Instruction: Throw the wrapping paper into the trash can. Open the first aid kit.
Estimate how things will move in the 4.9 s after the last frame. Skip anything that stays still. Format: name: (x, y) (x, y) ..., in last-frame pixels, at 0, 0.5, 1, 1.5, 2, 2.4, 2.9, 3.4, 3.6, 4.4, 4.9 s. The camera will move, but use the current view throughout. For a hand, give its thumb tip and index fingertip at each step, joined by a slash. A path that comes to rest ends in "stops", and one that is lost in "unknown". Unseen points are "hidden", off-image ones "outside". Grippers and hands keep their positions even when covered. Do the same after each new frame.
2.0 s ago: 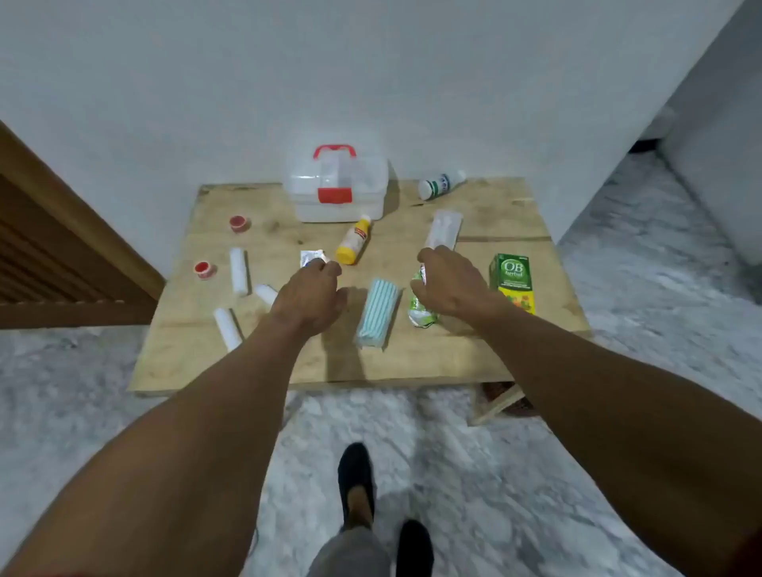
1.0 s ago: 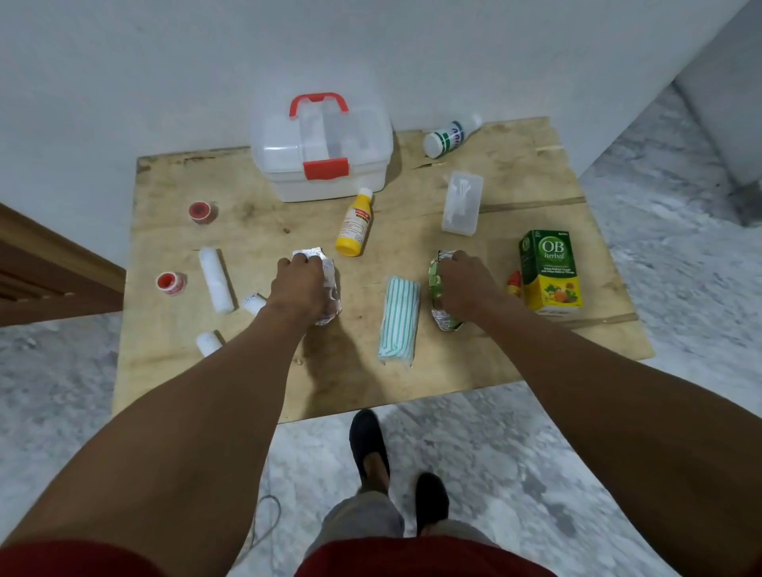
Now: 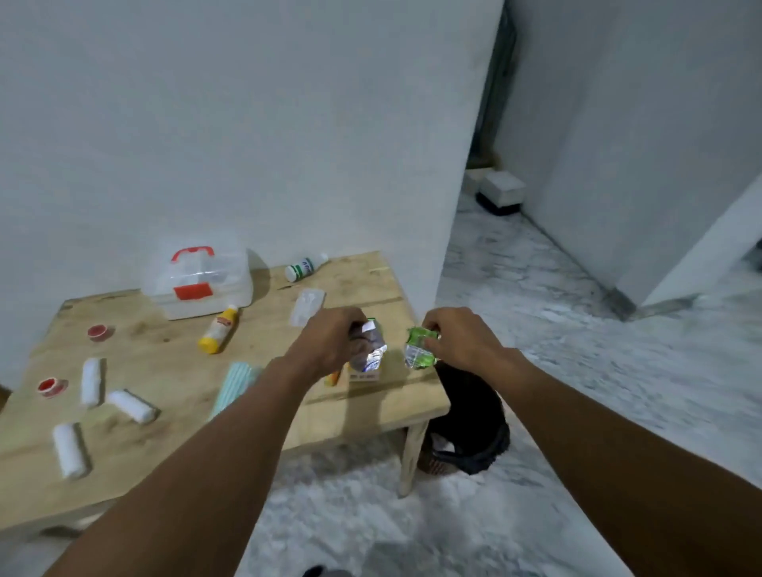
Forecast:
silver foil wrapper: (368, 345) (484, 330) (481, 382) (444, 449) (430, 435) (430, 435) (430, 435) hidden hidden hidden hidden
green wrapper: (419, 349) (527, 330) (499, 364) (461, 433) (448, 445) (448, 445) (448, 445) hidden hidden hidden hidden
translucent first aid box with red latch: (198, 280) (198, 280) (198, 280) (198, 280) (198, 280) (198, 280) (198, 280) (198, 280) (198, 280) (198, 280) (212, 287)
left hand: (363, 343)/(360, 333) (496, 317)/(490, 309) (493, 355)/(486, 357) (447, 423)/(446, 420) (458, 419)/(447, 410) (494, 305)/(482, 296) (453, 282)/(421, 265) (221, 414)/(183, 391) (151, 409)/(124, 385) (155, 289)/(142, 263) (155, 292)/(157, 272)
right hand: (421, 338)/(423, 333) (537, 316)/(541, 316) (510, 340)/(505, 341) (471, 407)/(464, 407) (476, 400)/(472, 397) (512, 300)/(508, 294) (484, 269)/(475, 250) (293, 354)/(299, 324) (236, 368)/(249, 344) (183, 292)/(180, 304) (188, 284)/(196, 300)

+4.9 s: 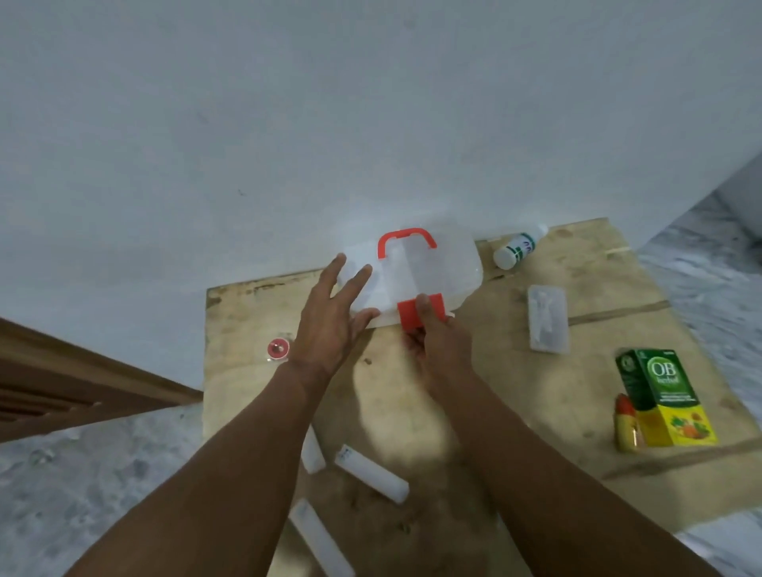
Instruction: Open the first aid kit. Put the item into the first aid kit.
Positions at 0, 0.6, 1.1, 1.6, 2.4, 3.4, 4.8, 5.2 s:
translucent first aid box with red latch: (411, 280) (410, 273) (402, 279) (408, 302) (414, 307) (412, 302) (407, 302) (405, 299)
left hand: (376, 310)/(366, 273) (376, 309)/(366, 272) (385, 308)/(344, 266) (394, 342)/(359, 300) (398, 353)/(367, 314) (392, 353)/(359, 311) stops
right hand: (418, 295)/(413, 310) (427, 294)/(446, 289) (435, 293)/(444, 282) (442, 323)/(451, 310) (455, 242)/(465, 244) (433, 184)/(437, 173) (547, 398)/(567, 382) (631, 410)/(660, 389)

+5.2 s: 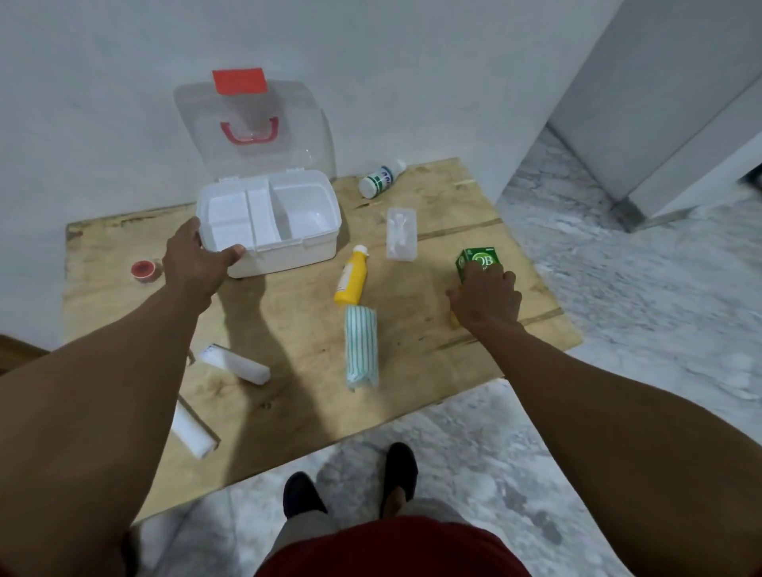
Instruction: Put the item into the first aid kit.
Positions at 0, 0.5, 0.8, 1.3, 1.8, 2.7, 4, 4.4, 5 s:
translucent first aid box with red latch: (270, 220) (269, 218) (269, 218) (264, 217) (266, 210) (269, 210) (265, 212) (267, 207) (269, 202)
green and yellow OB Herbal box: (482, 276) (482, 274) (457, 231) (317, 201) (286, 215) (284, 205) (288, 212) stops
pack of teal face masks: (361, 345) (361, 345) (361, 345) (361, 345) (361, 345) (361, 345) (337, 283) (308, 182) (287, 236)
left hand: (243, 249)/(211, 223) (241, 249)/(209, 219) (242, 248)/(207, 220) (243, 247)/(206, 224) (242, 247)/(208, 218) (243, 247)/(204, 216) (252, 243)/(214, 204) (265, 235)/(218, 194) (265, 234)/(210, 188)
right hand: (449, 287)/(472, 270) (467, 286)/(487, 268) (451, 249)/(476, 225) (331, 208)/(341, 179) (277, 229)/(287, 203) (280, 220)/(296, 181) (315, 269)/(332, 240) (294, 171)/(328, 149) (290, 239)/(296, 226)

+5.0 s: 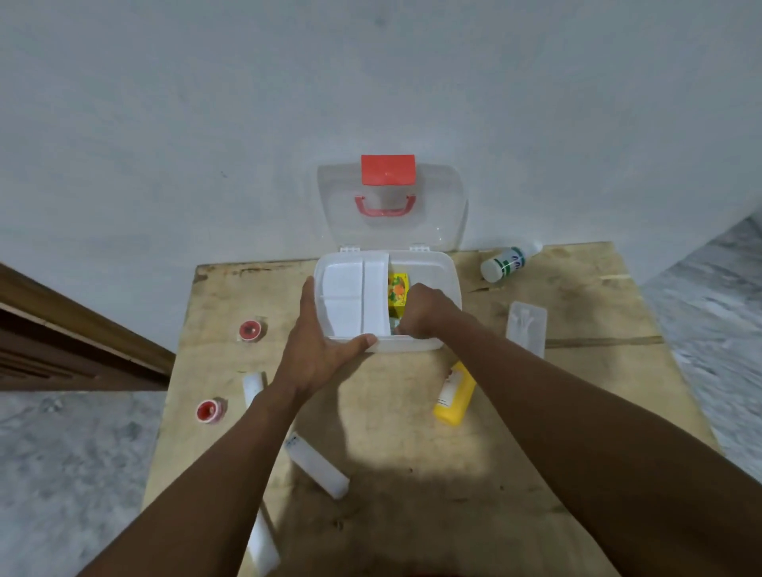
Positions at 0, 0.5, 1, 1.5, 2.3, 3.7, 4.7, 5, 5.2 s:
small clear plastic case: (526, 328) (526, 328) (526, 328) (529, 326) (443, 289) (406, 285) stops
left hand: (377, 335)/(330, 273) (376, 336)/(334, 278) (376, 338)/(327, 281) (383, 343)/(343, 282) (384, 343)/(328, 284) stops
right hand: (398, 328)/(407, 314) (401, 319)/(407, 311) (480, 329)/(483, 323) (507, 341)/(547, 338) (474, 324)/(479, 294) (419, 299)/(423, 268) (452, 360)/(481, 344) (452, 367)/(472, 352) (462, 366)/(484, 347)

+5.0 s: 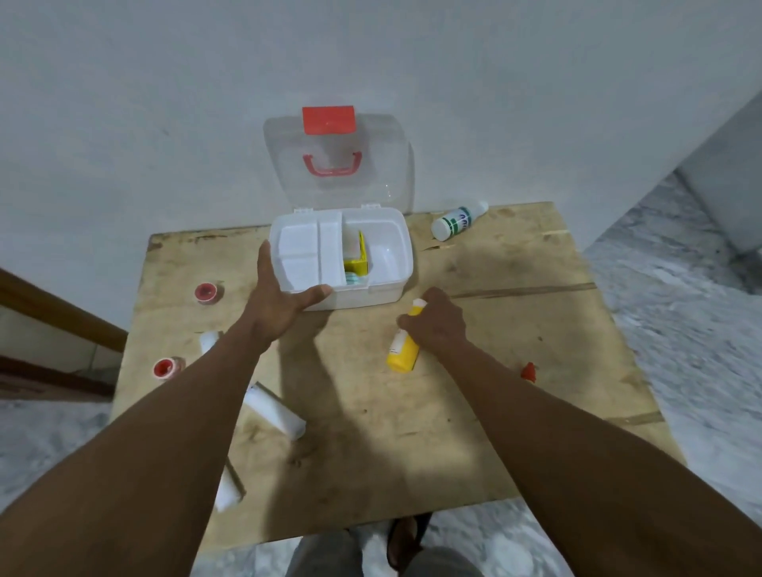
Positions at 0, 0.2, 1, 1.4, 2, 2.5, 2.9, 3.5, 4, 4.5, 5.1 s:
translucent first aid box with red latch: (342, 257) (341, 255) (340, 260) (343, 253) (343, 252) (339, 252) (345, 247) (348, 241) (340, 256) stops
yellow bottle with white cap: (406, 339) (415, 332) (386, 218) (388, 229) stops
white bottle with green label: (457, 221) (457, 221) (457, 221) (457, 221) (457, 221) (457, 221) (455, 220) (454, 229) (449, 202) (390, 242) (392, 256)
left hand: (331, 288)/(285, 241) (332, 288)/(283, 240) (329, 288)/(274, 239) (332, 286)/(295, 235) (331, 285)/(293, 234) (327, 288)/(289, 237) (334, 285)/(301, 235) (340, 277)/(302, 225) (330, 290)/(289, 240) stops
right hand: (401, 315)/(421, 302) (408, 311)/(429, 294) (378, 223)/(395, 196) (381, 235)/(390, 209) (388, 246)/(391, 218) (418, 222)/(433, 207) (466, 202)/(484, 204) (458, 205)/(480, 201) (448, 197)/(479, 165) (377, 247)/(397, 218) (390, 264)/(399, 235)

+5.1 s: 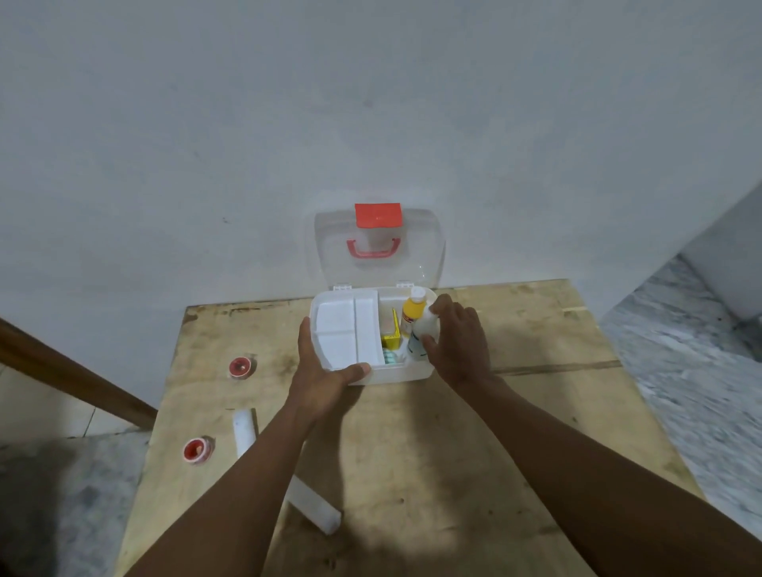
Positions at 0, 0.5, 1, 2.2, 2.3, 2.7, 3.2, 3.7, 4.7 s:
small yellow bottle with red cap: (571, 475) (571, 475) (571, 475) (465, 343) (443, 327) (401, 325) (400, 334) (396, 339) (401, 345)
right hand: (425, 341)/(434, 314) (427, 342)/(432, 315) (484, 412)/(499, 388) (460, 348)/(463, 314) (439, 331)/(445, 301) (400, 326)/(400, 314) (400, 328)/(401, 324) (398, 330)/(400, 329) (432, 365)/(450, 307)

